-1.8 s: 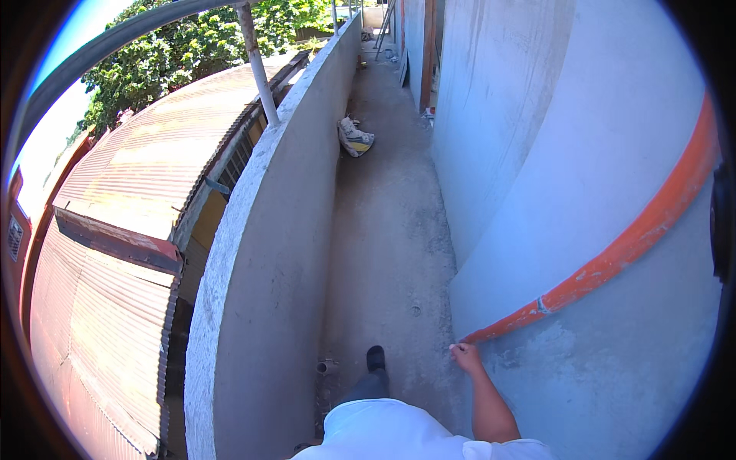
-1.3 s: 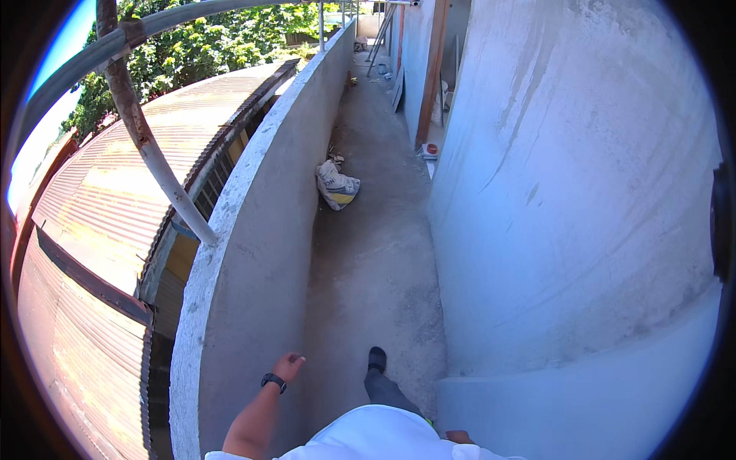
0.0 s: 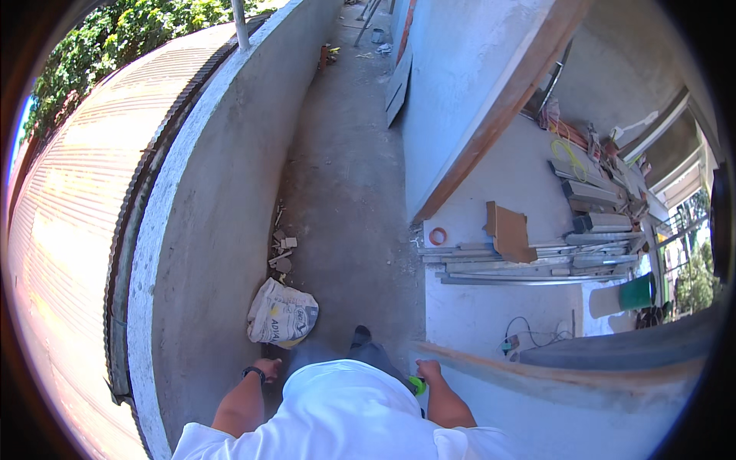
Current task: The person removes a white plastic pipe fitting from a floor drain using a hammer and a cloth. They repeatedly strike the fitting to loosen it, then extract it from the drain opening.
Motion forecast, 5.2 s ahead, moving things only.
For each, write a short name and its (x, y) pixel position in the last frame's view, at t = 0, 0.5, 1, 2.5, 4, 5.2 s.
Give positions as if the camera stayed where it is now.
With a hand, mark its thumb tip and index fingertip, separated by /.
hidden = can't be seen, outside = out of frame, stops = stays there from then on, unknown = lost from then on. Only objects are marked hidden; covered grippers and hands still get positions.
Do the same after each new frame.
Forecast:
white paint bucket: (378, 36) (378, 36) (378, 36) (378, 36) (373, 32) (379, 59)
left hand: (278, 361)/(277, 365) (282, 262)/(283, 262) (307, 109)/(306, 115) (362, 19)/(360, 22) (361, 19)/(360, 20) (333, 44)/(330, 47)
right hand: (414, 361)/(417, 365) (406, 206)/(409, 214) (387, 126)/(389, 132) (374, 29)/(377, 31) (376, 28)/(374, 28) (372, 55)/(375, 59)

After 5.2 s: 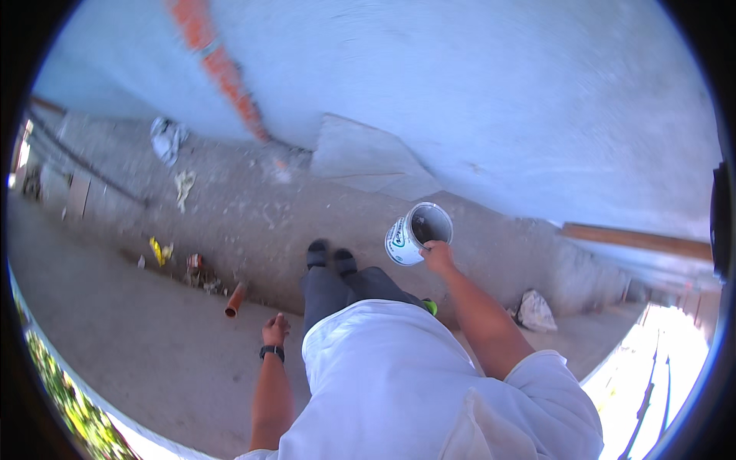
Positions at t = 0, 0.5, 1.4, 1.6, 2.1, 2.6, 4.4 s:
white paint bucket: (419, 233) (501, 309) (519, 317) (538, 312) (585, 283) (614, 230) (623, 206)
left hand: (282, 315)/(283, 318) (251, 245)/(253, 243) (472, 224)/(462, 219) (520, 225)/(513, 220) (562, 233)/(557, 232) (571, 230)/(565, 230) (601, 195)/(596, 197)
right hand: (421, 253)/(425, 247) (488, 316)/(493, 317) (504, 331)/(503, 330) (526, 324)/(524, 324) (573, 293)/(571, 294) (601, 242)/(600, 241) (613, 211)/(610, 214)

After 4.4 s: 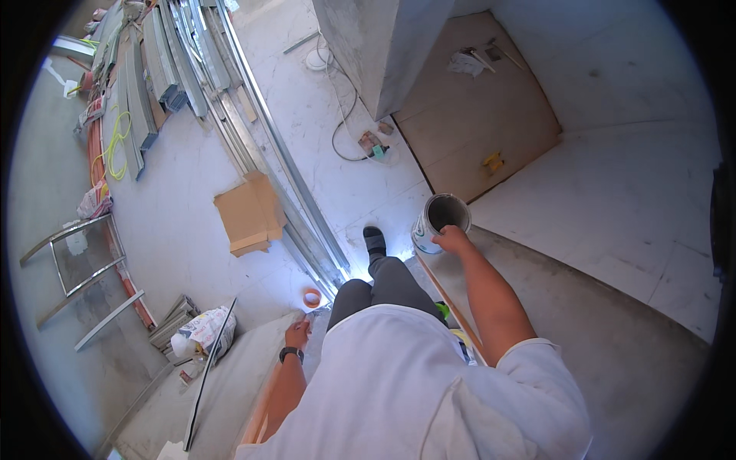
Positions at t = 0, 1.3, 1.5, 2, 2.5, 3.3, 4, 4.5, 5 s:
white paint bucket: (442, 223) (494, 193) (502, 188) (524, 172) (534, 128) (522, 112) (517, 106) stops
left hand: (308, 319)/(307, 322) (299, 140)/(299, 146) (322, 123)/(315, 130) (368, 152)/(365, 157) (481, 63)/(474, 68) (464, 83)/(456, 87) (497, 65)/(487, 68) (513, 52)/(507, 56) (548, 51)/(545, 55)
right hand: (432, 240)/(442, 233) (485, 203)/(491, 208) (496, 196)/(500, 201) (521, 173)/(522, 180) (529, 133)/(529, 139) (524, 124)/(524, 125) (557, 123)/(561, 136) (562, 59)/(560, 58) (568, 48)/(567, 51)

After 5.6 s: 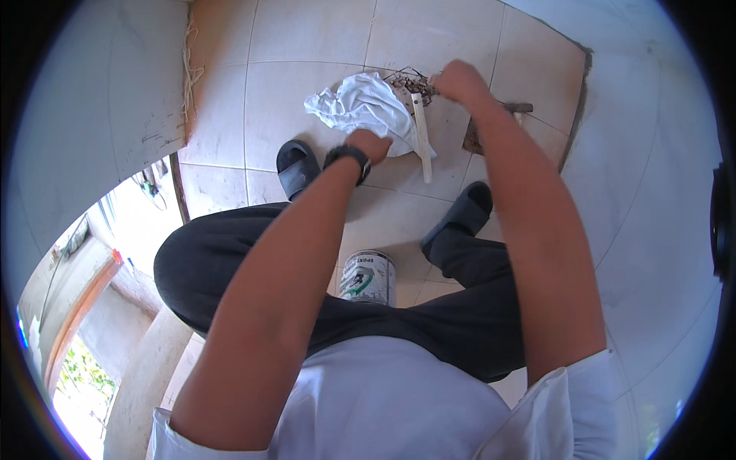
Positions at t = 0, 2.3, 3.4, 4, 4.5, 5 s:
hammer with long pale handle: (517, 114) (517, 114) (528, 117) (464, 100) (433, 86) (440, 80)
chisel with white plastic pipe handle: (422, 136) (422, 136) (424, 106) (404, 92) stops

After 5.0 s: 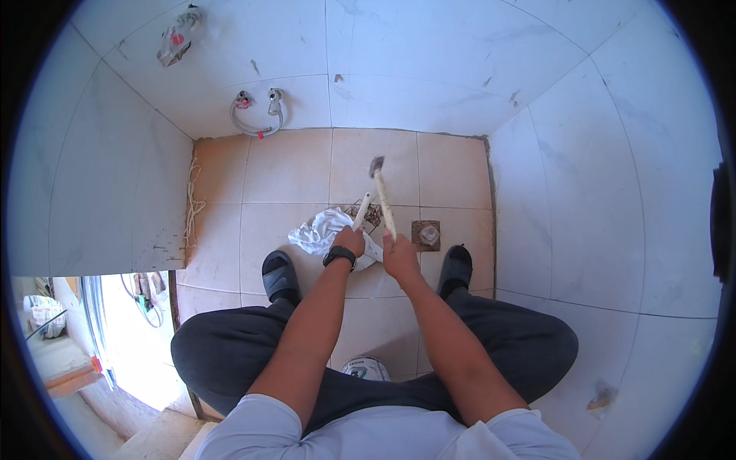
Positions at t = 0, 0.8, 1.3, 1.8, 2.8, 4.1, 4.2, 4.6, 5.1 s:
hammer with long pale handle: (385, 207) (386, 200) (386, 203) (409, 232) (390, 219) (393, 221) (399, 223) (389, 223) (386, 214)
chisel with white plastic pipe handle: (361, 214) (363, 209) (362, 206) (376, 231) (352, 211) (364, 203) (356, 207) (343, 218) (353, 211)
left hand: (360, 227)/(349, 234) (365, 223)/(354, 231) (365, 217)/(355, 223) (373, 253)/(364, 254) (352, 227)/(346, 238) (363, 213)/(356, 227) (358, 216)/(350, 231) (344, 232)/(338, 243) (353, 221)/(340, 226)
right hand: (386, 227)/(396, 243) (386, 219)/(396, 240) (389, 219)/(400, 242) (408, 247)/(410, 267) (390, 238)/(398, 254) (393, 238)/(402, 257) (399, 241)/(406, 261) (391, 243)/(399, 260) (388, 236)/(392, 251)

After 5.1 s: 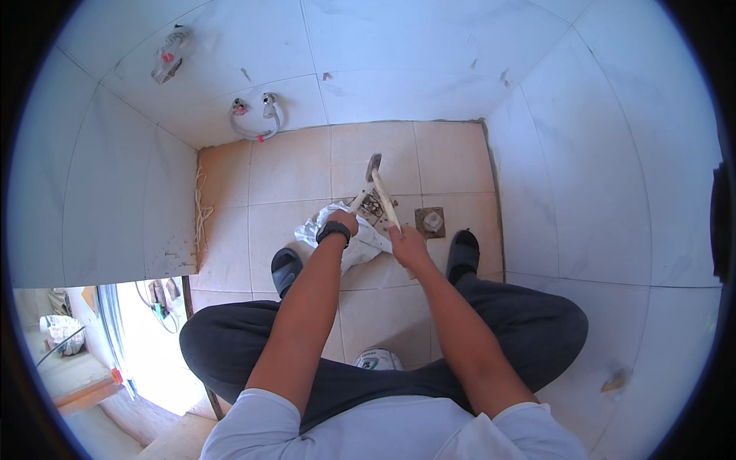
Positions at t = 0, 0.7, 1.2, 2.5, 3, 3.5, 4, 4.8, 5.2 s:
hammer with long pale handle: (386, 204) (385, 187) (402, 208) (426, 274) (414, 297) stops
chisel with white plastic pipe handle: (355, 204) (357, 201) hidden (367, 213) (400, 217) (399, 218) (393, 228) (385, 213) (389, 211)
left hand: (356, 213)/(344, 220) (355, 211)/(344, 212) (359, 201)/(354, 197) (372, 230)/(375, 242) (407, 245)/(400, 239) (390, 246)/(381, 227) (374, 244)/(367, 229) (373, 250)/(365, 233) (375, 250)/(368, 232)
right hand: (389, 225)/(395, 240) (386, 205)/(396, 223) (400, 222)/(403, 246) (431, 297)/(440, 302) (404, 227)/(410, 236) (398, 228)/(405, 233) (394, 237)/(402, 246) (387, 221)/(394, 231) (390, 218)/(401, 227)

